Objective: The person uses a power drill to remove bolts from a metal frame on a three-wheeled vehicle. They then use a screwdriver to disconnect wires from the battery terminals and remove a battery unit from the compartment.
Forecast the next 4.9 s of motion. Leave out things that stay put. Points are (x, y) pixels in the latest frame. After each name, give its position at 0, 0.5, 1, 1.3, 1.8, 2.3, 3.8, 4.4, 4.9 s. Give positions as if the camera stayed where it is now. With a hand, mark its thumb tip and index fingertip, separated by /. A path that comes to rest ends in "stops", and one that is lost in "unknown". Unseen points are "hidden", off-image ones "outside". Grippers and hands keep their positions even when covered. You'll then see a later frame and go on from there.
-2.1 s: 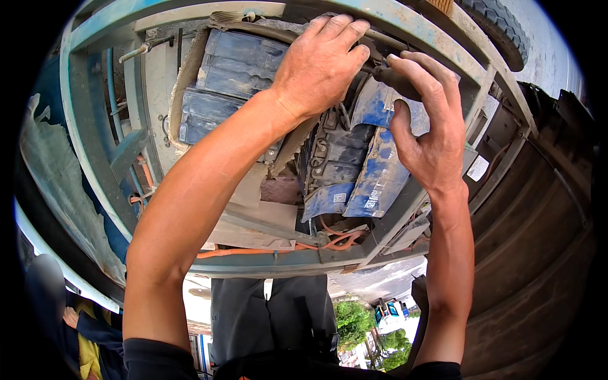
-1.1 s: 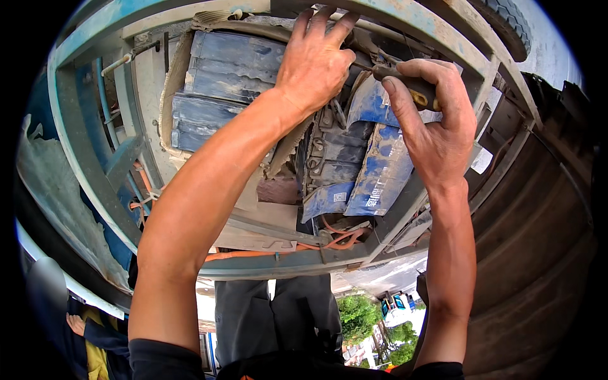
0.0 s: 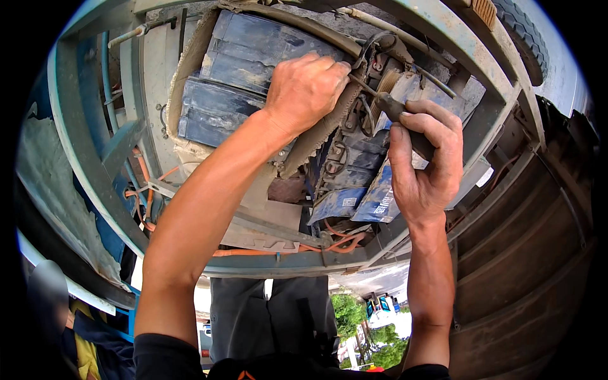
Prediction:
black and yellow screwdriver: (391, 106) (388, 103) (393, 90) (383, 98) (395, 110) (391, 101) (410, 130) (424, 149) (406, 153)
left hand: (341, 77)/(342, 67) (347, 80)/(343, 76) (356, 77)/(354, 75) (348, 77)/(345, 66) (343, 72)/(340, 60) (346, 69)/(340, 56) (345, 67)/(346, 56) (348, 67)/(342, 59) (331, 55)/(315, 52)
right hand: (392, 124)/(405, 114) (392, 119)/(397, 105) (403, 108)/(386, 84) (393, 97)/(387, 72) (390, 114)/(411, 95) (391, 96)/(401, 81) (411, 133)/(424, 121) (438, 152)/(447, 145) (402, 148)/(409, 147)

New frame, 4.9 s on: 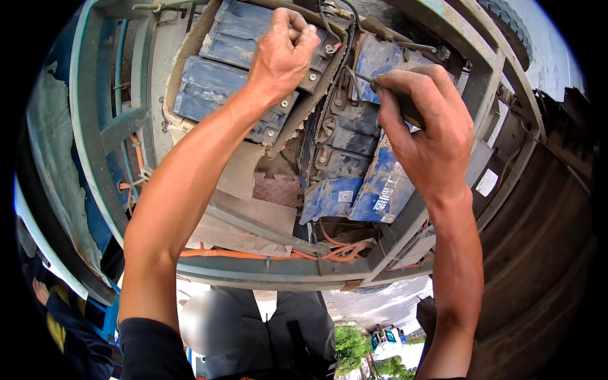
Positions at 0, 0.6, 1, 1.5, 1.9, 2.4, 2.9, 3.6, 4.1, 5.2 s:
black and yellow screwdriver: (391, 92) (416, 94) (401, 90) (376, 94) (408, 81) (399, 79) (386, 76) hidden hidden (393, 94)
black jumper cable with red ends: (338, 13) (337, 8) (263, 20) (147, 119) (174, 102) (164, 106) stops
wide dusty blue cardboard flap: (385, 63) (403, 73) (412, 71) (409, 75) (407, 78) stops
left hand: (318, 31)/(304, 32) (339, 23)/(316, 31) (258, 10)/(261, 28) (146, 124)/(155, 132) (172, 107)/(174, 113) (169, 127)/(159, 113) (344, 89)/(353, 54) (357, 76)/(354, 52) (354, 70)/(356, 53) (348, 71)/(353, 60)
right hand: (387, 91)/(392, 80) (413, 99)/(418, 90) (408, 92)/(412, 82) (399, 106)/(378, 78) (419, 94)/(409, 77) (410, 98)/(401, 85) (386, 74)/(373, 49) (377, 56)/(385, 45) (378, 73)/(380, 52) (395, 101)/(396, 81)

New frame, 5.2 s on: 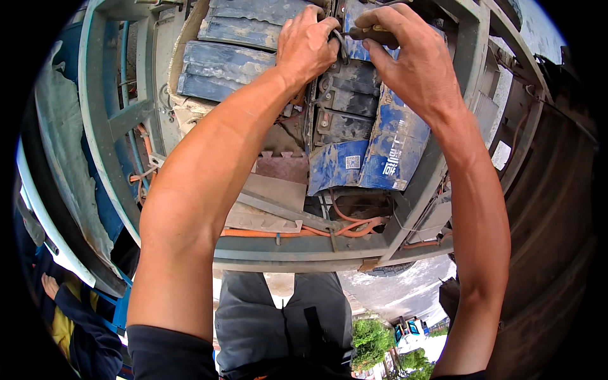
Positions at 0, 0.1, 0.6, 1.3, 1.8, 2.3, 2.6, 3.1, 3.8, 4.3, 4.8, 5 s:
black and yellow screwdriver: (367, 34) (386, 31) (375, 87) (350, 74) (362, 88) (356, 77) (352, 68) (352, 70) (360, 69) (351, 65) (343, 60) (363, 67)
left hand: (331, 36)/(334, 25) (325, 38)/(327, 27) (331, 36)/(334, 31) (296, 40)/(301, 35) (310, 77)/(321, 76) (329, 71)/(330, 71) (322, 69)/(327, 63) (315, 69)/(324, 60) (315, 67)/(327, 61) (321, 65)/(330, 57) stops
right hand: (371, 41)/(367, 21) (405, 49)/(402, 23) (383, 100)/(386, 85) (372, 91)/(359, 80) (351, 92)/(363, 82) (370, 91)/(367, 85) (353, 74)/(353, 62) (349, 75)/(350, 50) (342, 68)/(340, 41) (364, 74)/(352, 54) (354, 63)/(341, 33) (353, 65)/(344, 39)

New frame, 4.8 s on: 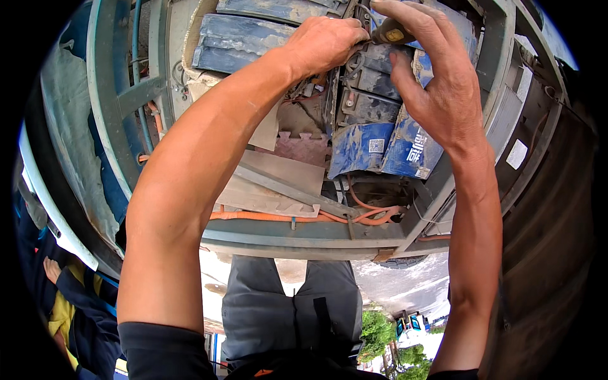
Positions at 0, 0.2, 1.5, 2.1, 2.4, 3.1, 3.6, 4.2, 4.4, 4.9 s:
black and yellow screwdriver: (386, 34) (404, 45) (440, 116) (419, 125) (418, 121) (392, 110) (374, 93) (390, 91) (374, 87) (383, 77)
short dark jumper cable: (365, 19) (365, 19) (360, 1) (168, 92) (184, 81) hidden hidden hidden hidden hidden
left hand: (357, 45)/(363, 38) (352, 45)/(361, 40) (363, 10)/(346, 11) (167, 92)/(166, 92) (184, 87)/(178, 80) (219, 109)/(219, 89) (302, 158)/(308, 141) (302, 179)/(308, 166) (336, 148)/(343, 135) (349, 99)/(353, 78)
right hand: (396, 39)/(386, 7) (393, 42)/(385, 15) (480, 131)/(488, 108) (445, 140)/(456, 125) (429, 145)/(444, 136) (396, 130)/(404, 111) (388, 118)/(380, 105) (401, 99)/(382, 78) (395, 94)/(384, 82) (388, 59)/(392, 54)

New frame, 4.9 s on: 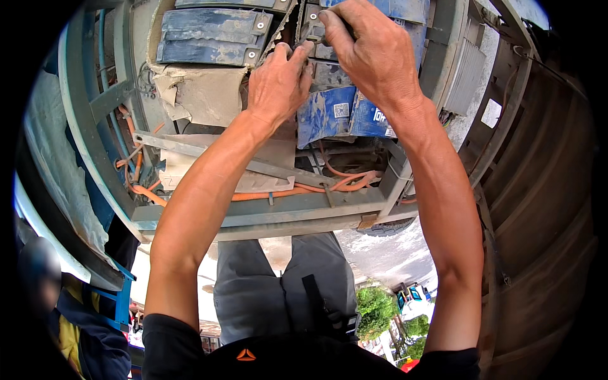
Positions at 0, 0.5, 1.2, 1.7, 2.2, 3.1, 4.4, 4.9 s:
black and yellow screwdriver: (331, 38) (333, 40) (335, 42) (330, 43) (389, 67) (351, 83) (326, 94) (341, 86)
left hand: (306, 69)/(308, 49) (305, 61)/(298, 44) (314, 53)/(309, 38) (311, 53)/(306, 38) (311, 58)/(309, 46) (297, 116)/(306, 112) (304, 78)/(305, 68) (294, 80)/(299, 72)
right hand: (333, 20)/(337, 16) (326, 53)/(324, 37) (332, 45)/(333, 27) (336, 50)/(332, 29) (404, 84)/(410, 63) (356, 97)/(355, 83) (324, 102)/(320, 80) (330, 94)/(328, 74)

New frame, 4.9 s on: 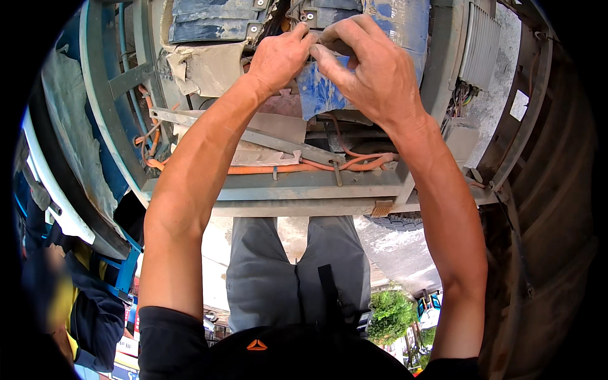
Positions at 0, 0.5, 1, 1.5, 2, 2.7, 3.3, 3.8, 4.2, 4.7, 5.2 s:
black and yellow screwdriver: (334, 44) (317, 39) (331, 45) (341, 52) (334, 49) (368, 90) (364, 98) (335, 66) (352, 91) (345, 86) (327, 95)
short dark jumper cable: (296, 13) (296, 13) (296, 13) (296, 13) (296, 13) (154, 116) (164, 69) (166, 63) hidden hidden hidden
small blue cardboard flap with QR code: (321, 92) (321, 92) (321, 92) (321, 92) (321, 92) (321, 92) (321, 92) (327, 85) (330, 113) (343, 123) (336, 130)
left hand: (303, 54)/(307, 46) (305, 48)/(312, 39) (309, 47)/(315, 41) (305, 47)/(312, 39) (312, 49)/(319, 35) (170, 114)/(165, 106) (170, 88)/(172, 80) (161, 84)/(166, 72) (248, 127)/(254, 105) (328, 164)/(334, 119) (322, 160)/(330, 118)
right hand: (325, 52)/(319, 31) (317, 44)/(305, 20) (323, 51)/(318, 25) (333, 56)/(325, 30) (335, 64)/(339, 34) (385, 116)/(396, 91) (373, 127)/(392, 103) (342, 79)/(354, 53) (362, 94)/(368, 68) (353, 105)/(363, 78) (340, 116)/(336, 95)

